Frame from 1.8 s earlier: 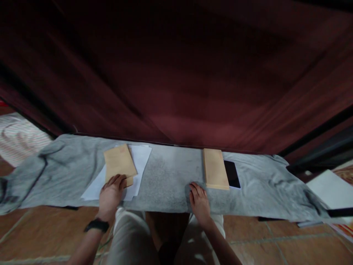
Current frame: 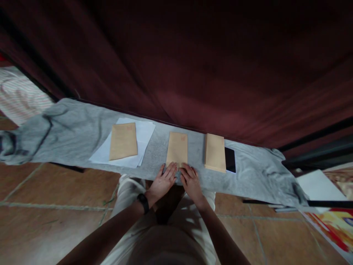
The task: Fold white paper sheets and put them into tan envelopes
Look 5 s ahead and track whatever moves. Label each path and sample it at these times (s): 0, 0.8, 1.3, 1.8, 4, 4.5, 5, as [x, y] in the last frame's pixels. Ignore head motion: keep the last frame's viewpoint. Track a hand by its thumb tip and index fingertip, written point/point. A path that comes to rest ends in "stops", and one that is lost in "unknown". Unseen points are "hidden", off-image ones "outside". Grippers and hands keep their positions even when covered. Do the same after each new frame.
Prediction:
tan envelope: [178, 149] [178, 150] [178, 150] [177, 149] [108, 136] hidden hidden
white paper sheet: [143, 138] [143, 138] [143, 138] [143, 138] [140, 138] [174, 156] [174, 155]
left hand: [174, 179]/[179, 169] [174, 178]/[176, 166] [174, 176]/[175, 167] [171, 173]/[174, 166] [101, 151]/[95, 153] unknown
right hand: [182, 176]/[179, 170] [183, 176]/[180, 167] [186, 171]/[181, 168] [184, 159]/[185, 151] [150, 143]/[150, 147] [189, 162]/[188, 163] [191, 162]/[191, 158]

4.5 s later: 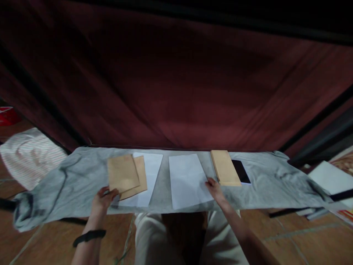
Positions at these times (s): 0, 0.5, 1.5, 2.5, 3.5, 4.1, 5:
white paper sheet: [189, 180] [188, 179] [188, 180] [187, 180] [189, 181] [192, 190] [189, 173]
right hand: [205, 182]/[204, 184] [206, 182]/[205, 177] [193, 177]/[193, 169] [195, 169]/[198, 162] [212, 206]/[203, 194] [216, 210]/[204, 204] [207, 176]/[207, 182]

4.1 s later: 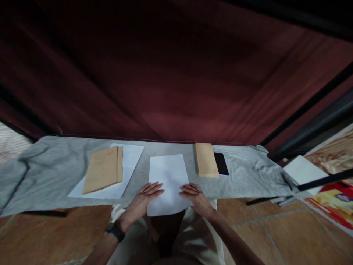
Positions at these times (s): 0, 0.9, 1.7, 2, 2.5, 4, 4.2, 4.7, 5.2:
white paper sheet: [169, 183] [168, 166] stops
left hand: [151, 201]/[165, 193] [151, 176]/[151, 180] [151, 173]/[151, 176] [151, 172]/[150, 175] [151, 172]/[150, 175] [161, 169]/[163, 160] [163, 168]/[162, 159] stops
right hand: [190, 202]/[179, 196] [185, 170]/[185, 175] [185, 169]/[185, 170] [185, 168]/[186, 165] [172, 170]/[172, 162] [161, 166]/[161, 160] [167, 166]/[168, 158] [177, 167]/[179, 159] [177, 168]/[181, 159]

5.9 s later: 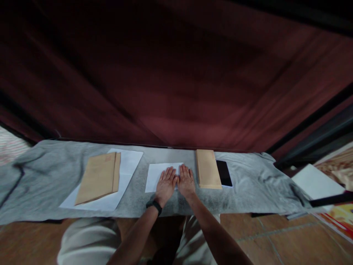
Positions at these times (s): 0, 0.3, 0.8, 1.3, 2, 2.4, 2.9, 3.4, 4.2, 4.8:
left hand: [175, 179]/[175, 171] [162, 178]/[159, 168] [159, 179]/[156, 169] [164, 178]/[161, 169] [165, 173]/[161, 164] [154, 181]/[148, 171] [151, 184]/[148, 175] [155, 183]/[151, 175] [155, 185]/[150, 174] [171, 183]/[170, 174]
right hand: [178, 176]/[181, 167] [178, 176]/[181, 167] [164, 174]/[165, 166] [176, 175]/[179, 166] [176, 175]/[180, 166] [176, 175]/[179, 166] [170, 186]/[171, 175] [165, 195]/[167, 181] [173, 190]/[172, 191] [172, 184]/[171, 174]

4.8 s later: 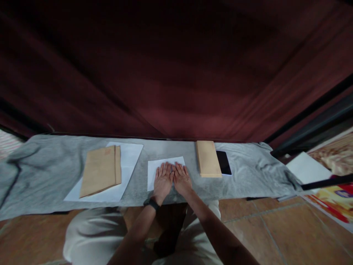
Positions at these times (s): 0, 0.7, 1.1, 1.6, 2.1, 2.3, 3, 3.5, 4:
left hand: [172, 174]/[171, 165] [159, 174]/[160, 164] [161, 174]/[160, 163] [175, 172]/[174, 163] [164, 172]/[160, 162] [163, 173]/[157, 164] stops
right hand: [174, 174]/[172, 165] [162, 171]/[161, 162] [172, 170]/[173, 161] [179, 171]/[179, 161] [179, 171]/[179, 161] [179, 171]/[180, 161] [166, 175]/[167, 166] [172, 168]/[175, 158] [181, 163]/[181, 155]

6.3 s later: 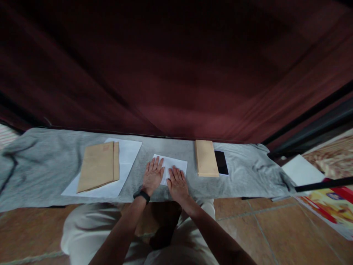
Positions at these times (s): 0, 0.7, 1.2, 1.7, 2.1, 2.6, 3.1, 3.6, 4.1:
white paper sheet: [168, 171] [167, 170] [167, 170] [167, 170] [167, 170] [167, 172] [168, 158] [169, 169] [166, 173]
left hand: [163, 169]/[163, 160] [173, 177]/[174, 167] [167, 170]/[167, 160] [160, 172]/[159, 162] [154, 175]/[151, 165] [152, 175]/[149, 166] [166, 169]/[165, 161] [158, 178]/[150, 168] unknown
right hand: [168, 181]/[169, 170] [179, 185]/[179, 174] [178, 185]/[179, 174] [164, 189]/[166, 176] [177, 193]/[179, 180] [178, 194]/[180, 181] [169, 178]/[170, 166] [176, 178]/[171, 179] [170, 182]/[168, 174]

